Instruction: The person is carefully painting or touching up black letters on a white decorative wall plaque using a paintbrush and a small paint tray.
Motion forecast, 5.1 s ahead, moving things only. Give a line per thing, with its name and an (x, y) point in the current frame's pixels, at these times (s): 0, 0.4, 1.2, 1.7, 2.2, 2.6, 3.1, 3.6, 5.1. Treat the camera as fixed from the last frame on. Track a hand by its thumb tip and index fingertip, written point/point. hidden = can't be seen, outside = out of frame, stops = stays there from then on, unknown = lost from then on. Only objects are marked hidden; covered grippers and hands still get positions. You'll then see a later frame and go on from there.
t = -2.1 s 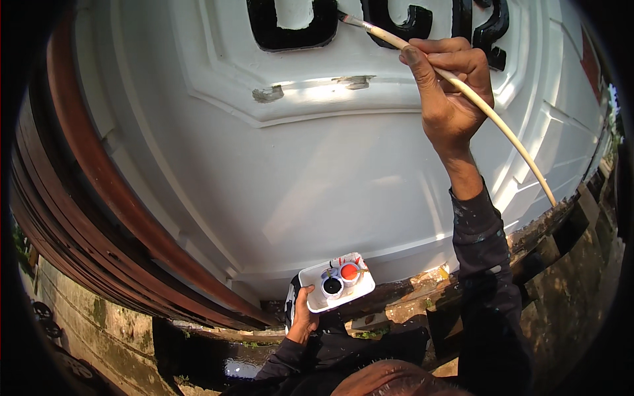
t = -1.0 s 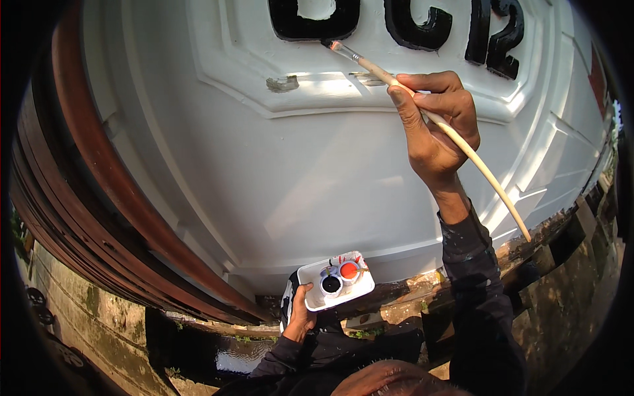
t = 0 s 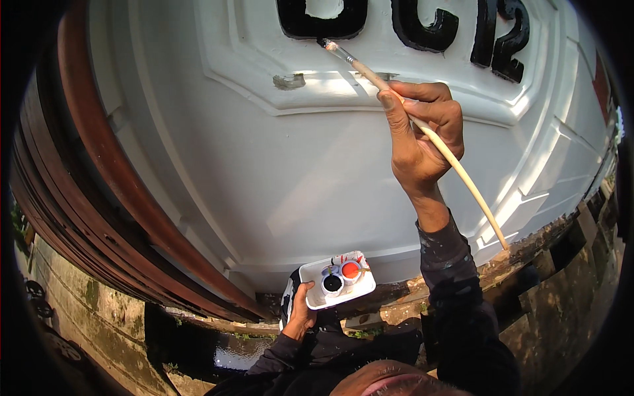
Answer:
long wooden paintbrush: (432, 136) (448, 134) (501, 106) (516, 82) (551, 50) (554, 13) hidden hidden outside
white tray with black and orange paint cups: (337, 280) (338, 280) (339, 281) (358, 289) (400, 286) (416, 247) (409, 198) (402, 192) (292, 216)
left hand: (309, 283)/(315, 277) (309, 283)/(316, 277) (311, 283)/(318, 276) (317, 288)/(331, 281) (342, 284)/(355, 282) (346, 226)/(365, 228) (333, 175)/(368, 197) (322, 149)/(363, 184) (211, 206)/(247, 217)
right hand: (391, 98)/(414, 104) (411, 97)/(434, 102) (473, 68)/(490, 85) (549, 95)/(545, 92) (542, 44)/(560, 55) (520, 7)/(543, 11) unknown

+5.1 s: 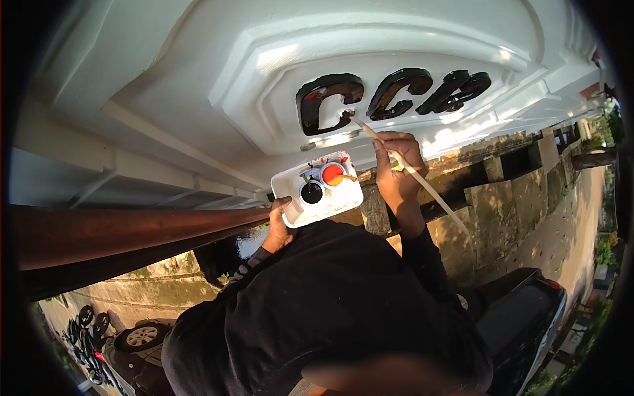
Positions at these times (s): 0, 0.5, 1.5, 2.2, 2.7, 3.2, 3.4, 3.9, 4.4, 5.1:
long wooden paintbrush: (412, 171) (427, 152) (433, 146) (424, 145) (426, 144) (431, 144) (433, 145) (433, 146) (431, 160) (435, 176)
white tray with black and orange paint cups: (317, 189) (322, 188) (327, 185) stops
left hand: (284, 199)/(292, 189) (290, 196)/(299, 186) (296, 193)/(305, 184) (296, 193)/(306, 185) (295, 193)/(305, 186) (297, 193)/(306, 185) stops
right hand: (377, 144)/(389, 144) (386, 133)/(398, 132) (395, 129)/(406, 129) (381, 128)/(392, 128) (383, 125)/(393, 125) (387, 123)/(398, 124) (389, 123)/(400, 124) (391, 126)/(403, 129) (391, 135)/(404, 138) (400, 153)/(419, 154)

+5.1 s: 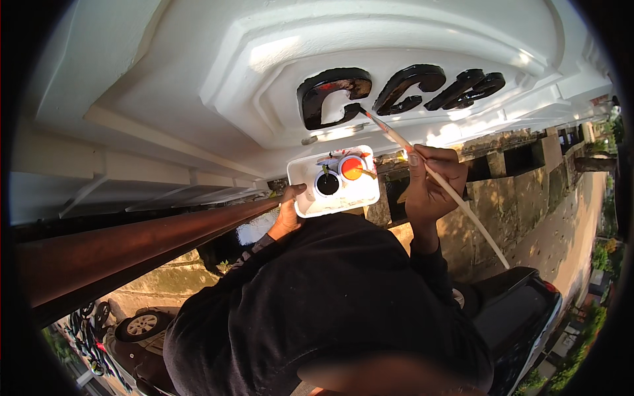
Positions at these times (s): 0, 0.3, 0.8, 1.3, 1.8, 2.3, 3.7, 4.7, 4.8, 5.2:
long wooden paintbrush: (443, 183) (427, 184) (418, 193) (428, 192) (407, 203) (439, 211) (436, 213) (420, 178) (415, 178) (396, 178)
white tray with black and orange paint cups: (333, 181) (336, 180) (337, 180) (341, 181) (343, 182) (351, 182) (348, 181) (365, 184) (364, 184) (358, 180)
left hand: (300, 185)/(310, 178) (301, 185)/(311, 176) (303, 185)/(310, 177) (306, 185)/(310, 176) (311, 186)/(314, 179) (315, 180)/(322, 175) (318, 178)/(328, 168) (341, 186)/(346, 176) stops
right hand: (408, 155)/(428, 158) (396, 151)/(413, 156) (387, 156)/(405, 164) (399, 150)/(419, 159) (377, 171)/(397, 178) (394, 196)/(408, 198) (421, 201)/(430, 204) (428, 177)/(431, 174) (421, 177)/(425, 174) (404, 177)/(407, 174)

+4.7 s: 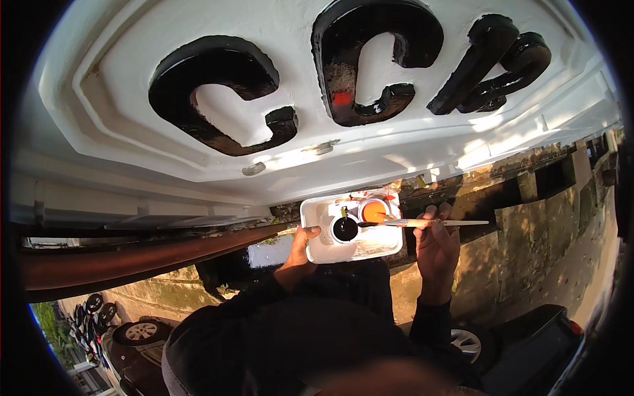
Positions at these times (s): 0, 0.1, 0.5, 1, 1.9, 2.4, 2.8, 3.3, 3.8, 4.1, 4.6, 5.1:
long wooden paintbrush: (424, 223) (419, 221) (401, 215) (401, 214) (427, 235) (406, 224) (382, 197) (380, 198) (375, 191) (369, 193) (370, 187) (367, 188)
white tray with black and orange paint cups: (352, 226) (352, 224) (353, 215) (360, 208) (364, 206) (358, 218) stops
left hand: (314, 228)/(329, 213) (319, 228)/(331, 213) (330, 219)/(338, 210) (339, 215)/(342, 203) (344, 212)/(350, 201) (338, 221)/(345, 219) stops
right hand: (436, 222)/(442, 217) (428, 219)/(434, 214) (411, 214)/(415, 210) (408, 216)/(409, 214) (421, 237)/(432, 242) (368, 187)/(372, 221) (331, 154)/(329, 190) (326, 154)/(324, 191) (327, 148)/(322, 183) (318, 152)/(314, 186) (323, 147)/(320, 179) (316, 151)/(315, 177)

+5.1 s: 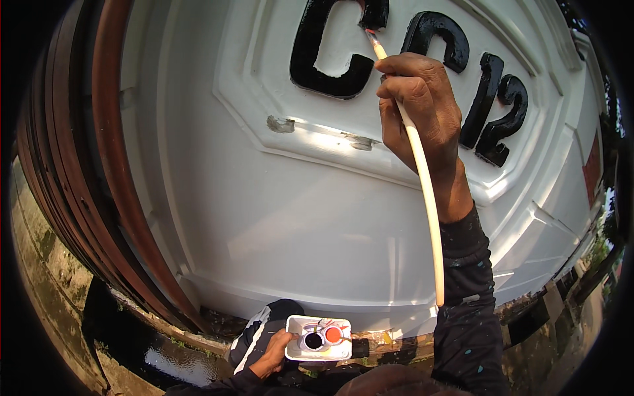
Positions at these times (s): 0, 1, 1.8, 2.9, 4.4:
long wooden paintbrush: (419, 153) (425, 154) (421, 158) (453, 158) (447, 154)
right hand: (382, 91)/(386, 88) (388, 92)/(393, 90) (387, 92)/(391, 89) (407, 94)/(415, 94) (406, 92)/(412, 94)

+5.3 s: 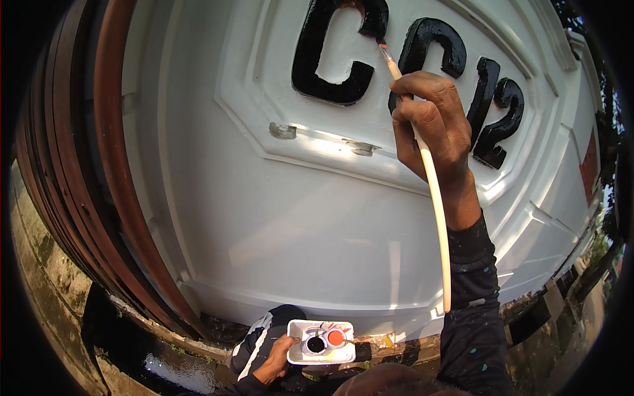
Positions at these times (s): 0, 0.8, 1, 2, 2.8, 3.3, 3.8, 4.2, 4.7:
long wooden paintbrush: (428, 163) (441, 281) (425, 299) (520, 278) (593, 241) (540, 224) (534, 206) (536, 198) (517, 280)
white tray with black and orange paint cups: (321, 342) (320, 326) (317, 313) (414, 302) (557, 266) (549, 246) (556, 246) (575, 204) (554, 260)
left hand: (296, 339)/(301, 344) (288, 323)/(299, 329) (286, 309)/(298, 308) (381, 274)/(387, 285) (532, 227)/(529, 260) (515, 194)/(517, 237) (518, 233)/(509, 230) (547, 182)/(527, 187) (523, 215)/(510, 252)
right hand: (397, 105)/(405, 109) (424, 274)/(444, 281) (404, 295)/(425, 295) (512, 284)/(533, 279) (582, 263)/(584, 213) (575, 235)/(562, 159) (604, 219)/(567, 145) unknown

